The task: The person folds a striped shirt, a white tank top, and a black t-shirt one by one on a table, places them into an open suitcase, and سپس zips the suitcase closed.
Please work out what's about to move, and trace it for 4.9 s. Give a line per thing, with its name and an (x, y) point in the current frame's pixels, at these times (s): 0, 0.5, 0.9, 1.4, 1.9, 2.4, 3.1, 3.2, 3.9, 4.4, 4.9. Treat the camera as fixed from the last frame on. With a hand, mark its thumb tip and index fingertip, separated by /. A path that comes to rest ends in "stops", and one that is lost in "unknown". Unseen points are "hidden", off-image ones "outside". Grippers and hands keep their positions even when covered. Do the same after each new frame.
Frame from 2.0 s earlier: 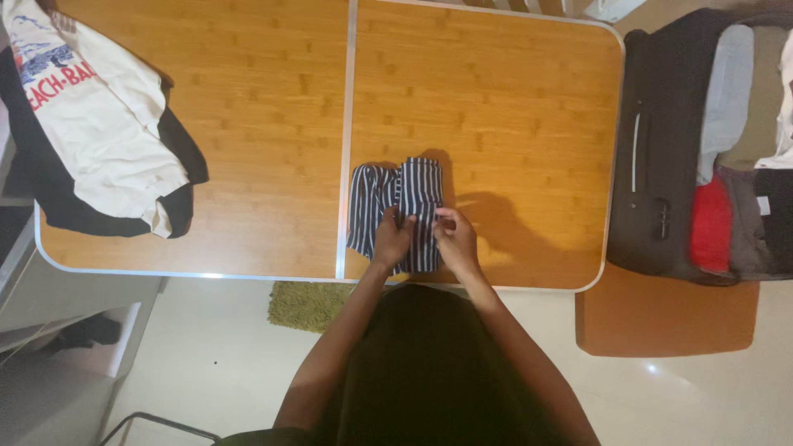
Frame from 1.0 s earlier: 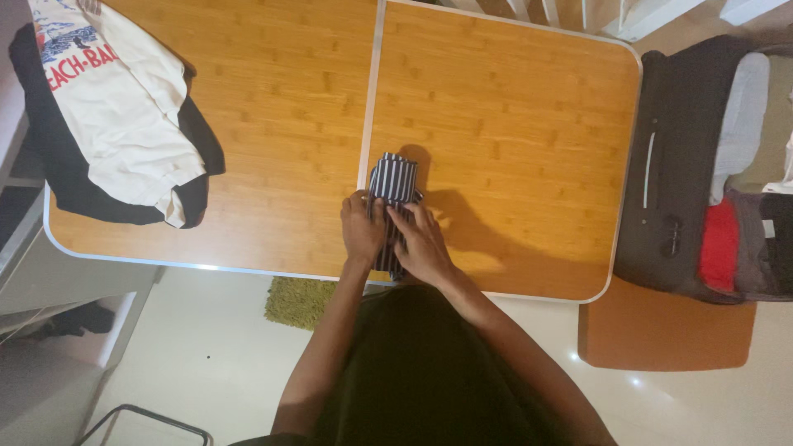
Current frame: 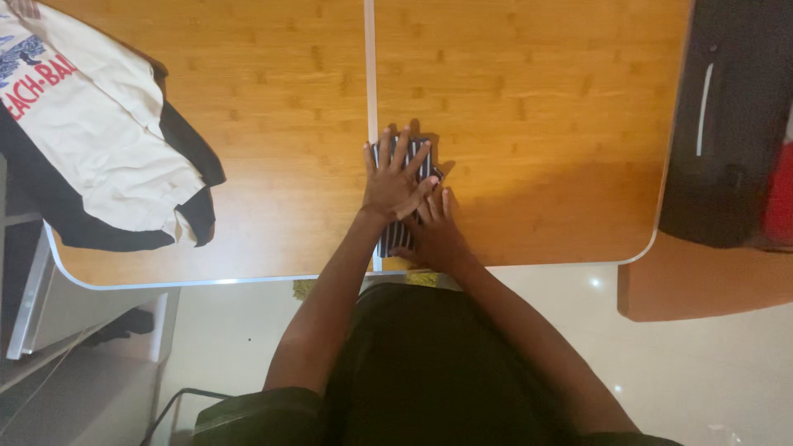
navy and white striped shirt: (403, 195) (405, 200) (403, 180) (624, 200) outside outside outside outside outside stops
left hand: (436, 182)/(426, 144) (425, 171)/(413, 133) (408, 214)/(365, 188) (595, 235)/(579, 199) outside outside outside outside outside (519, 193)/(510, 183) (232, 259)/(220, 255)
right hand: (391, 254)/(396, 204) (402, 253)/(407, 216) (424, 216)/(427, 201) (646, 239)/(638, 210) outside outside (786, 279)/outside (782, 279)/outside outside (610, 246)/(632, 213) (457, 270)/(460, 232)

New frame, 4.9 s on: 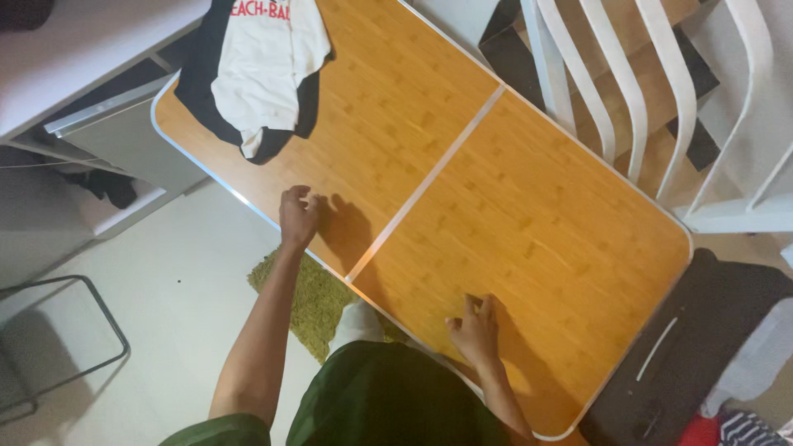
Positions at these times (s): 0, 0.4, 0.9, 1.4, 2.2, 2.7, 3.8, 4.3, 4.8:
white printed tank top: (266, 62) (258, 63) (256, 76) (297, 78) (471, 261) (517, 274) (568, 248) (483, 227) (508, 241)
left hand: (315, 195)/(307, 188) (286, 143)/(263, 117) (288, 136)/(283, 125) (368, 134)/(363, 133) (448, 205)/(467, 179) (444, 182)/(459, 171) (519, 22)/(516, 12) (405, 230)/(404, 199) (384, 261)/(400, 231)
right hand: (450, 318)/(469, 292) (450, 308)/(470, 283) (449, 309)/(476, 279) (450, 293)/(463, 279) (537, 349)/(542, 334) (624, 368)/(651, 363) (768, 370)/outside (466, 330)/(495, 305) (525, 351)/(559, 323)

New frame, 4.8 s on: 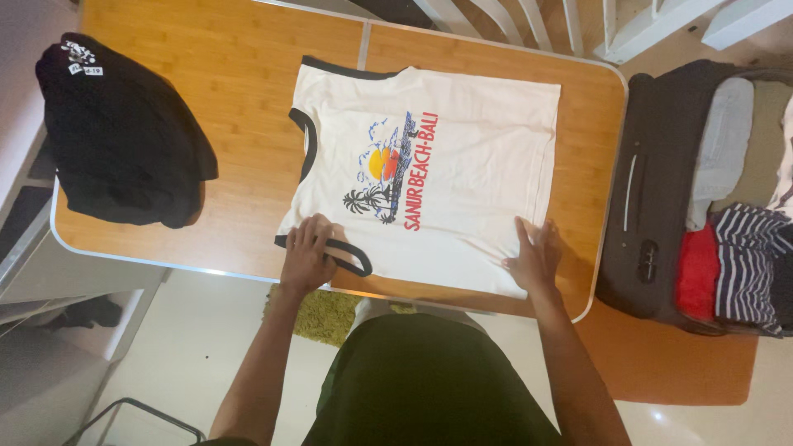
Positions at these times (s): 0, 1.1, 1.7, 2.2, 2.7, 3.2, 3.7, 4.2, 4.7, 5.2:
white printed tank top: (421, 180) (447, 186) (448, 163) (435, 177) (446, 198) (441, 201) (441, 200) (438, 239) (436, 245) (441, 246)
left hand: (333, 261)/(329, 226) (306, 229)/(305, 225) (385, 219)/(377, 194) (365, 236)/(345, 208) (342, 258)/(324, 230) (346, 144)/(353, 113) (337, 147)/(339, 139) (330, 240)/(330, 221) (383, 233)/(368, 203) (366, 235)/(344, 208)
right hand: (502, 262)/(517, 221) (585, 275)/(587, 269) (504, 230)/(510, 212) (485, 246)/(507, 220) (502, 273)/(524, 249) (538, 158)/(536, 129) (559, 175)/(554, 165) (549, 281)/(557, 255) (489, 256)/(508, 230) (533, 262)/(564, 244)

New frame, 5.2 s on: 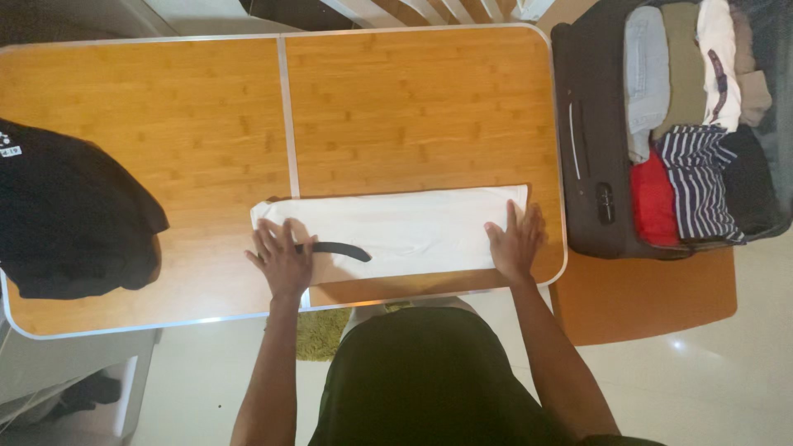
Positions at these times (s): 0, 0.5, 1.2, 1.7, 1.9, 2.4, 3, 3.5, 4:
white printed tank top: (392, 233) (392, 235) (372, 232) (351, 236) (347, 235) (348, 232) (314, 237) (340, 231) (327, 239)
left hand: (314, 240)/(284, 219) (298, 244)/(257, 235) (297, 244)/(260, 237) (298, 243)/(261, 236) (299, 242)/(258, 236) (400, 234)/(393, 222) (342, 236)/(321, 219) (361, 238)/(359, 229) (340, 242)/(333, 233)
right hand: (486, 225)/(512, 201) (499, 229)/(510, 226) (471, 231)/(487, 227) (415, 243)/(427, 231) (395, 255)/(400, 231) (424, 232)/(436, 219) (362, 259)/(357, 232) (382, 238)/(387, 232) (350, 258)/(347, 236)

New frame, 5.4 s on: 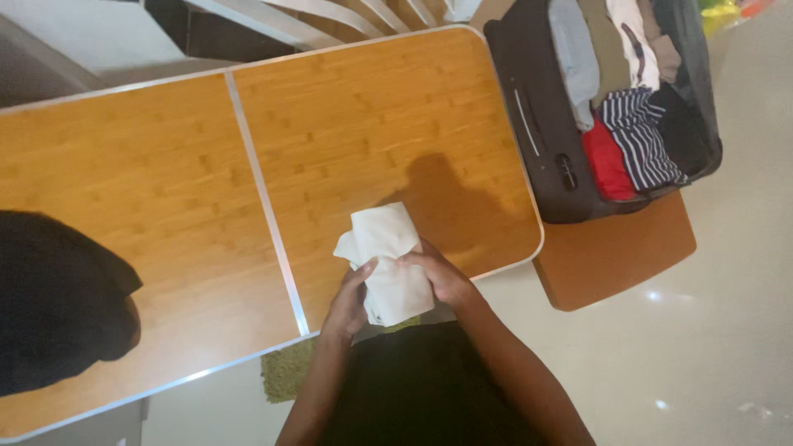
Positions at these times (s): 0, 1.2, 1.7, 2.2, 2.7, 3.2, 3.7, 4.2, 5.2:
white printed tank top: (387, 263) outside outside outside outside outside (626, 92) stops
black t-shirt: (62, 297) (62, 297) (62, 297) (62, 297) (62, 297) (62, 297) (62, 297) (62, 297) (175, 314)
left hand: (369, 262)/(377, 251) (672, 123)/(645, 103) (680, 131)/(684, 101) (668, 143)/(676, 115) (667, 138)/(670, 113) (657, 159)/(658, 129) (421, 183)/(419, 181) (224, 341)/(209, 341) (290, 259)/(274, 255)
right hand: (399, 259)/(386, 238) (715, 117)/(743, 89) (676, 147)/(697, 125) (653, 162)/(687, 138) (644, 158)/(682, 136) (646, 160)/(685, 128) (516, 226)/(520, 204) (419, 306)/(408, 277) (334, 285)/(336, 249)

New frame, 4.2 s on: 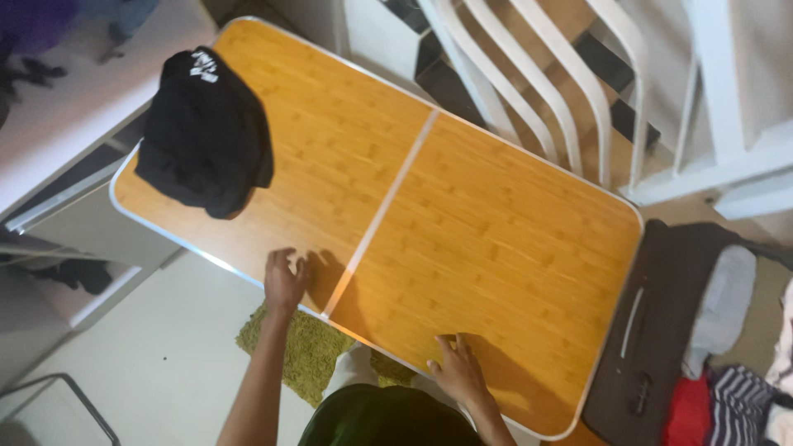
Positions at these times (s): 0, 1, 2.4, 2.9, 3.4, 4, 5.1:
black t-shirt: (206, 134) (288, 214) (439, 280) (415, 276) (429, 164) (447, 224) (462, 229)
left hand: (300, 259)/(293, 251) (388, 248)/(380, 237) (340, 275)/(339, 279) (296, 205)/(281, 180) (209, 114)/(171, 65) (328, 283)/(306, 273) (341, 190)/(331, 187)
right hand: (431, 364)/(441, 337) (393, 291)/(414, 270) (537, 390)/(549, 384) (694, 343)/(723, 336) unknown

